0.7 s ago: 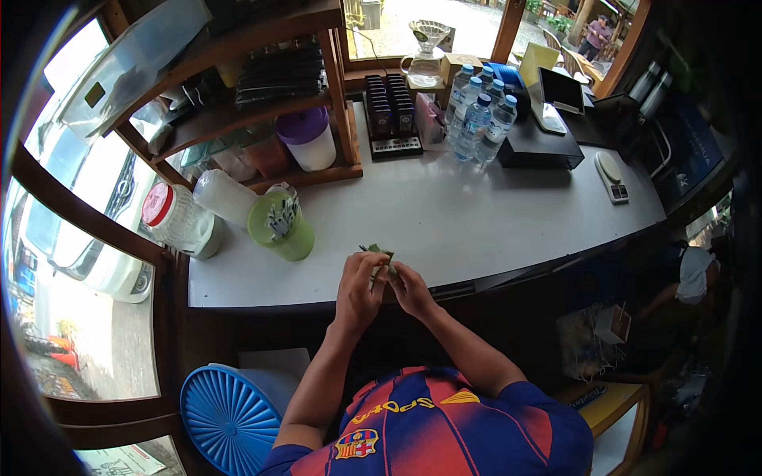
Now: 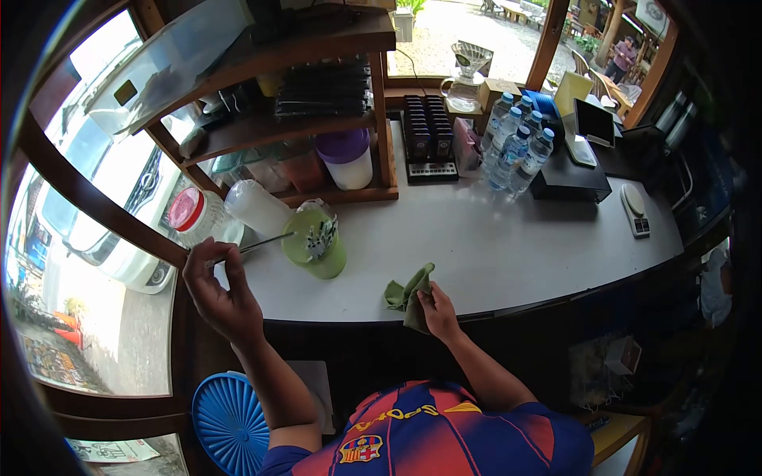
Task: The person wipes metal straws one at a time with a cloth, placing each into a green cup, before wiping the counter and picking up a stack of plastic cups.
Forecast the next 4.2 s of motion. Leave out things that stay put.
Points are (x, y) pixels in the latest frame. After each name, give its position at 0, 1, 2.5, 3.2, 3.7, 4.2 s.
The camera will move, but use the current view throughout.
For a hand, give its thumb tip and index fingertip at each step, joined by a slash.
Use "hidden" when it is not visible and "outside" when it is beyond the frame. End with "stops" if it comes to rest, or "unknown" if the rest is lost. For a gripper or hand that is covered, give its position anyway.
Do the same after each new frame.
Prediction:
green cloth: (410, 297) (440, 265) (550, 214) (550, 214) (550, 214) hidden
stack of clear plastic cups: (679, 129) (679, 129) (679, 129) (685, 121) (689, 115) (707, 102)
left hand: (236, 252)/(214, 241) (285, 235)/(295, 225) unknown
right hand: (421, 292)/(419, 292) (460, 259)/(456, 257) unknown

